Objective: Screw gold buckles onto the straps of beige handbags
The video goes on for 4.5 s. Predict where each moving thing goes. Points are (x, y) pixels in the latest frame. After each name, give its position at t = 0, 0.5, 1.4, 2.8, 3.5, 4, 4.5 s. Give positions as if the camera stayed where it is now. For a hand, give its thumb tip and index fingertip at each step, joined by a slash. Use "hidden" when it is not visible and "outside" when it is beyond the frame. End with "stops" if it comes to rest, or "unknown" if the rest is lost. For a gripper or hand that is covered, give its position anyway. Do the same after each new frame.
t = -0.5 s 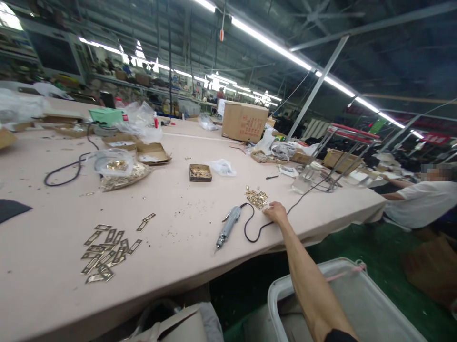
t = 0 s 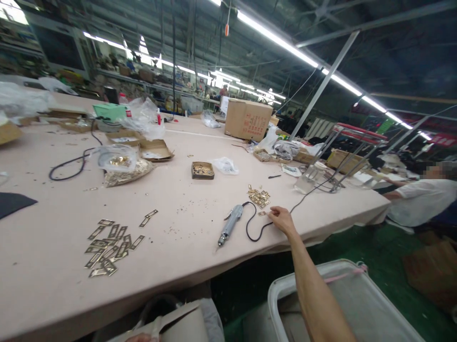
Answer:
gold buckle plate: (262, 213) (260, 213) outside outside outside stops
right hand: (269, 214)/(270, 209) (263, 215)/(263, 214) outside outside outside outside outside

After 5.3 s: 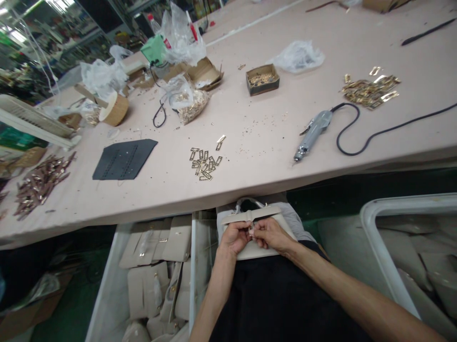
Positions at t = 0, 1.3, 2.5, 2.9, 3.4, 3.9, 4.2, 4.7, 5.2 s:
gold buckle plate: (252, 230) (250, 230) (248, 226) (247, 226) (247, 224) (246, 222) (247, 219) stops
left hand: (251, 224)/(249, 223) (251, 224)/(249, 226) (251, 224)/(248, 222) (248, 220)/(246, 221) (248, 219)/(246, 219) (249, 222)/(246, 224) (248, 224)/(244, 221) (248, 214)/(249, 214) (249, 214)/(249, 218)
right hand: (250, 233)/(255, 238) (249, 233)/(254, 239) (253, 230)/(247, 225) (250, 226)/(246, 225) (251, 223)/(248, 224) (249, 220)/(248, 223) (249, 215)/(250, 220) stops

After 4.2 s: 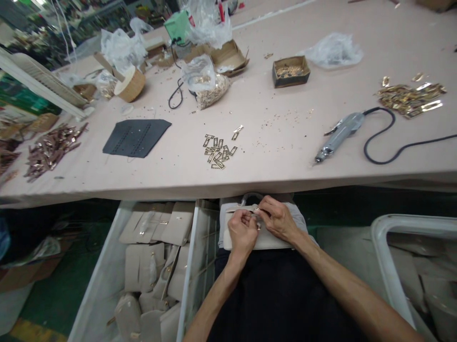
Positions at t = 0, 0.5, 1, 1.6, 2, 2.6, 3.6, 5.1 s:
thin gold buckle frame: hidden hidden hidden hidden hidden (221, 165) (209, 168) (248, 207)
left hand: (255, 219)/(252, 215) (258, 209)/(257, 208) (258, 209)/(257, 212) (263, 210)/(263, 209) (260, 210)/(260, 214) (255, 207)/(253, 212) unknown
right hand: (259, 210)/(259, 215) (258, 207)/(258, 212) (258, 208)/(259, 215) (259, 204)/(260, 207) (254, 204)/(258, 211) (224, 167)/(225, 163) (216, 167)/(216, 168) (251, 205)/(249, 204)

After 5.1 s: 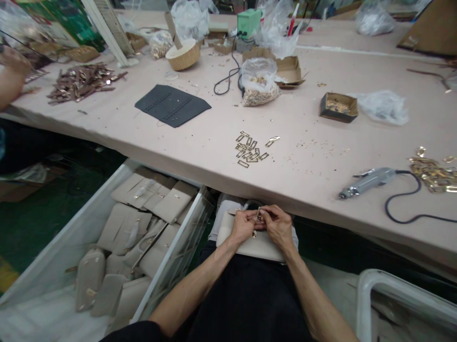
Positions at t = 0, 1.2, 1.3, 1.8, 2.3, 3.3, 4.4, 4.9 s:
gray electric screwdriver: (368, 182) (368, 182) (368, 182) (368, 182) (368, 182) hidden (387, 178) (387, 177)

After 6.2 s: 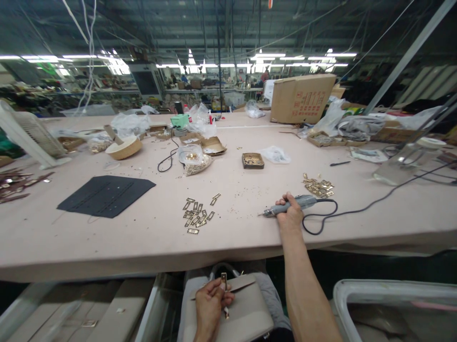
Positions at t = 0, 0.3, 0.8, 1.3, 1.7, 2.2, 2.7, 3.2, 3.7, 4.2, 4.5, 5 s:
beige handbag: (228, 311) (229, 317) (228, 322) (227, 326) (227, 326) (225, 328) (225, 330) (226, 323) (227, 324) (228, 320) stops
gold buckle plate: (224, 277) (224, 280) (224, 284) (224, 284) (223, 286) (222, 289) (223, 287) (224, 284) (222, 282) (222, 278) (222, 281) (223, 292)
thin gold buckle frame: (224, 276) (224, 278) (224, 283) (224, 283) (223, 284) (222, 289) (223, 286) (224, 283) (222, 281) (222, 276) (222, 280) hidden
gray electric screwdriver: (291, 205) (289, 213) (248, 254) (244, 256) (241, 259) (231, 277) (226, 282) (282, 227) (295, 215) stops
left hand: (228, 282)/(224, 281) (228, 282)/(227, 284) (227, 284)/(229, 288) (227, 284)/(229, 289) (227, 285)/(229, 288) (225, 290)/(228, 293) (225, 290)/(228, 301) (226, 284)/(228, 288) (221, 278)/(225, 280) (223, 276)/(223, 272) (219, 274)/(222, 276) (215, 277)/(217, 282)
right hand: (287, 193)/(291, 199) (284, 203)/(288, 206) (234, 248)/(238, 249) (230, 250)/(234, 253) (226, 253)/(231, 255) (211, 283)/(216, 286) (206, 301)/(216, 292) (287, 216)/(283, 216) (298, 206)/(297, 207) (293, 206)/(293, 206) stops

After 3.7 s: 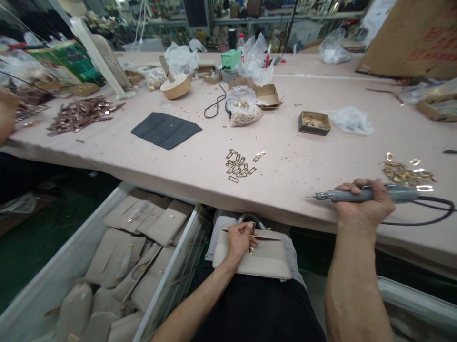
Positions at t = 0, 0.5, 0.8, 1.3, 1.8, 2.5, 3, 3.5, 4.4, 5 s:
gray electric screwdriver: (366, 195) (363, 193) (361, 192) (361, 192) (362, 193) (363, 194) (361, 193) (362, 191) (351, 185) (353, 186)
left hand: (253, 223)/(255, 226) (256, 222)/(254, 219) (252, 219)/(253, 221) (247, 220)/(247, 224) (256, 224)/(251, 220) (256, 227)/(258, 228) (255, 226)/(258, 228) (263, 222)/(259, 224) stops
right hand: (375, 185)/(374, 186) (363, 184)/(364, 184) (359, 184)/(361, 184) (358, 185)/(361, 184) (358, 184)/(360, 184) (359, 184)/(360, 184) (360, 182)/(362, 184) (369, 179)/(371, 183) (351, 171)/(356, 178) (353, 173)/(358, 179)

